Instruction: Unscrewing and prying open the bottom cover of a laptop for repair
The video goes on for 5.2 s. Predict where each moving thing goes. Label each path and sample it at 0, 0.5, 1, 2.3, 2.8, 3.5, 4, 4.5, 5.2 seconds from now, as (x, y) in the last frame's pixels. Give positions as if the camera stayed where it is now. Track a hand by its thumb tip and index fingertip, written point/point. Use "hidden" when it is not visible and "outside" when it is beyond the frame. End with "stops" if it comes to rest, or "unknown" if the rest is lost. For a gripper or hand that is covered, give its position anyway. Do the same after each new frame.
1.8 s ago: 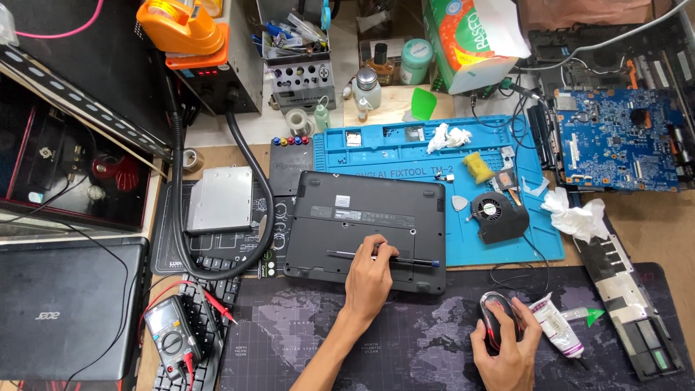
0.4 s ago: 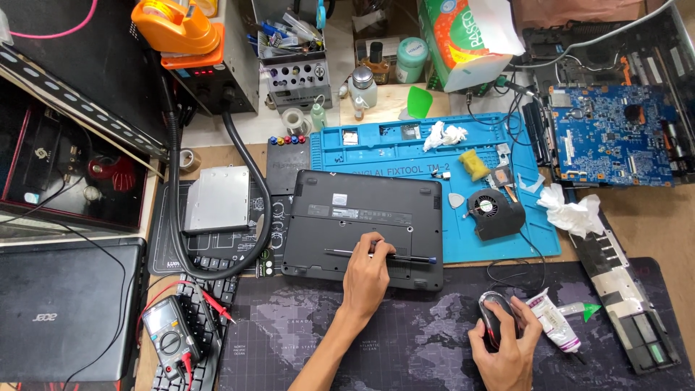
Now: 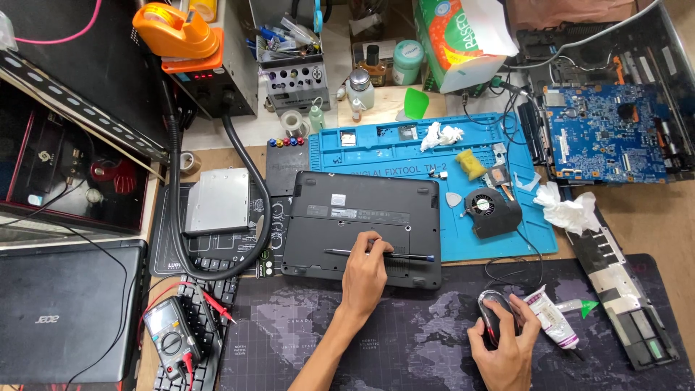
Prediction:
black laptop with bottom cover: (362, 230) (362, 230) (362, 230) (362, 230) (362, 230) (361, 228) (360, 228) (359, 225) (373, 213)
black precision screwdriver with blue cap: (387, 254) (391, 258) (444, 278) (428, 265) (313, 247) (253, 242) (263, 247) (369, 233) (423, 250)
left hand: (376, 250)/(387, 251) (374, 253)/(391, 252) (370, 270)/(380, 268) (345, 279)/(358, 278) (266, 272)/(265, 244) (271, 279)/(270, 243) (269, 278)/(268, 245) (279, 272)/(276, 240) (294, 239)/(296, 221)
right hand: (483, 325)/(486, 304) (448, 316)/(464, 294) (465, 282)/(467, 270) (451, 261)/(454, 256) (322, 249)/(339, 234) (259, 250)/(258, 235) (267, 247)/(270, 238) (388, 219)/(416, 210) (450, 225)/(458, 213)

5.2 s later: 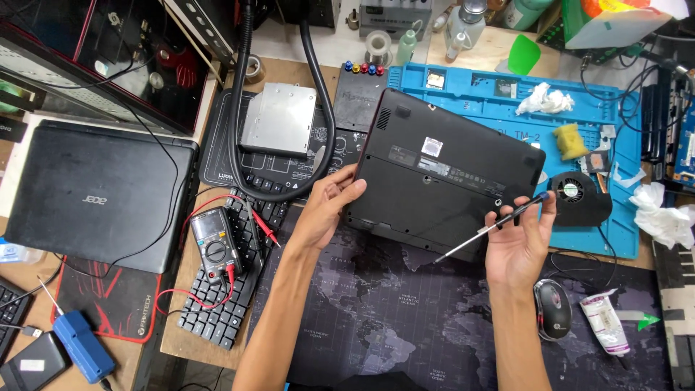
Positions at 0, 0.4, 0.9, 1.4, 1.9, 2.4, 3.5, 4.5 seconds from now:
black laptop with bottom cover: (443, 174) (451, 178) (450, 180) (445, 182) (445, 185) (446, 186) (439, 185) (433, 190)
black precision screwdriver with blue cap: (494, 226) (495, 236) (529, 234) (552, 234) (571, 244) (571, 258) (548, 284) (543, 264)
left hand: (364, 182)/(367, 163) (359, 190)/(362, 169) (353, 181)/(358, 165) (356, 181)/(361, 166) (352, 189)/(358, 169) (353, 191)/(358, 169) (355, 191)/(362, 175) (358, 182)/(354, 165)
right hand: (538, 206)/(548, 196) (538, 213)/(548, 198) (576, 221)/(587, 208) (610, 228)/(620, 222) (637, 244)/(656, 239) (619, 264)/(668, 276) (567, 292)/(616, 320) (556, 276)/(583, 278)

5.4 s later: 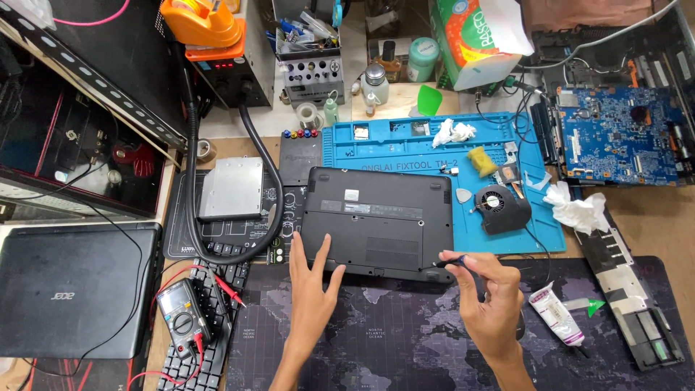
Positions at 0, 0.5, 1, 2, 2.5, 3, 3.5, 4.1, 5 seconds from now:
black laptop with bottom cover: (377, 225) (378, 221) (378, 221) (378, 221) (378, 225) (370, 229) (362, 250) stops
black precision screwdriver with blue cap: (445, 263) (427, 248) (425, 235) (420, 227) (390, 171) (393, 169) (423, 245) (473, 250) (460, 244)
left hand: (341, 267)/(327, 234) (342, 214)/(337, 200) (345, 149)/(347, 152) (321, 178)/(324, 184) (335, 290)/(352, 285) (317, 270)/(326, 284) (315, 215)/(321, 224) (378, 249)/(380, 244) (383, 245)/(384, 252)
right hand: (454, 269)/(471, 263) (437, 206)/(459, 187) (429, 206)/(446, 185) (431, 204)/(426, 200) (390, 174)/(404, 189) (393, 173)/(410, 187) (426, 251)/(420, 267) (475, 243)/(472, 236) (490, 245)/(498, 237)

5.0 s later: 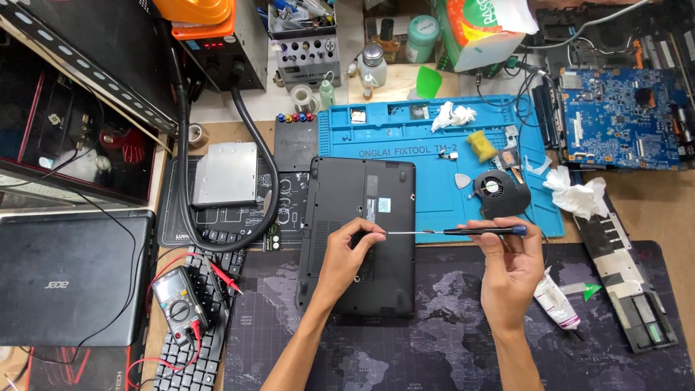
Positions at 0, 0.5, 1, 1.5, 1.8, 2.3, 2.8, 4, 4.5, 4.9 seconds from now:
black precision screwdriver with blue cap: (458, 231) (458, 233) (470, 145) (439, 139) (439, 136) (435, 139) (438, 134) (435, 137) (424, 140) (460, 139)
left hand: (380, 233)/(381, 240) (380, 234)/(383, 243) (410, 248)/(401, 213) (411, 248)/(402, 213) (411, 248)/(402, 214) (386, 222)/(387, 209) (340, 137)/(340, 137) (360, 202)/(360, 202) (368, 220)/(366, 222) (366, 219)/(367, 221)
right hand: (488, 232)/(497, 225) (478, 231)/(495, 229) (479, 141)/(508, 124) (436, 135)/(462, 118) (436, 129)/(466, 114) (440, 125)/(461, 112) (443, 123)/(467, 112) (443, 123)/(462, 109) (426, 127)/(441, 116) (465, 135)/(507, 110)

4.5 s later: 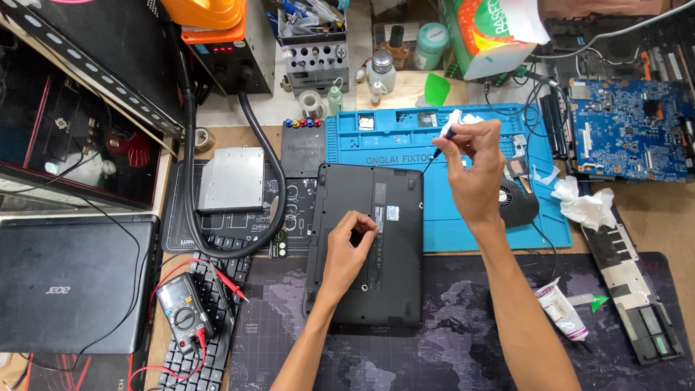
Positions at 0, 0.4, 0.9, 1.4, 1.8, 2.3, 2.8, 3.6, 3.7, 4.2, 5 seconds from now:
black precision screwdriver with blue cap: (439, 151) (475, 150) (437, 199) (437, 203) (433, 201) (352, 193) (317, 195) (317, 197) (317, 194) (321, 194) (316, 198)
left hand: (377, 229)/(375, 230) (375, 228)/(377, 230) (374, 223)/(375, 220) (371, 223)/(377, 223) (359, 218)/(362, 208) (296, 216)/(309, 199) stops
right hand: (441, 137)/(456, 128) (480, 147)/(525, 124) (455, 194)/(498, 178) (451, 198)/(494, 182) (452, 192)/(497, 183) (360, 191)/(377, 173) (325, 194)/(327, 176) (318, 191)/(332, 178) (312, 190)/(327, 170) (323, 186)/(333, 174) (317, 192)/(325, 182)

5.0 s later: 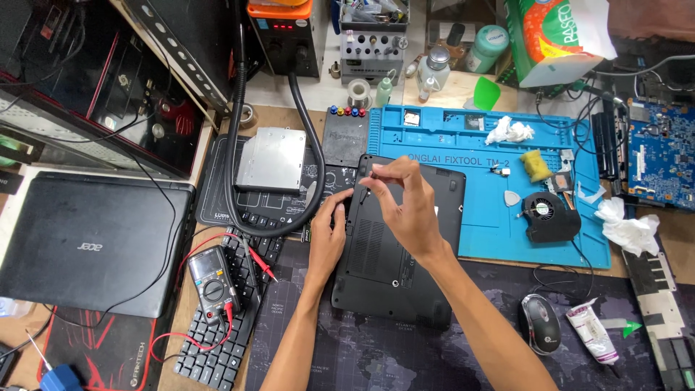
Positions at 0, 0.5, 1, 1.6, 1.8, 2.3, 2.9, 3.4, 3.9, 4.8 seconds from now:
black laptop with bottom cover: (397, 241) (398, 242) (398, 241) (402, 240) (400, 239) (404, 278) (398, 236) (423, 240) (417, 236) (414, 236)
black precision screwdriver with blue cap: (368, 187) (371, 186) (379, 187) (466, 251) (467, 253) (490, 260) (514, 280) (487, 278) (475, 276) (489, 232)
left hand: (340, 206)/(355, 190) (341, 206)/(356, 191) (342, 207)/(357, 193) (351, 236)/(350, 214) (350, 216)/(344, 200) (354, 234)/(350, 233) (358, 262)/(351, 258) (402, 288)/(402, 286) (386, 297)/(401, 295) (393, 185)/(394, 185)
right hand: (369, 181)/(380, 171) (374, 181)/(380, 171) (378, 188)/(396, 169) (463, 229)/(456, 247) (464, 239)/(457, 255) (486, 230)/(462, 242) (491, 282)/(500, 265) (469, 287)/(488, 287) (460, 290)/(483, 297) (514, 229)/(500, 232)

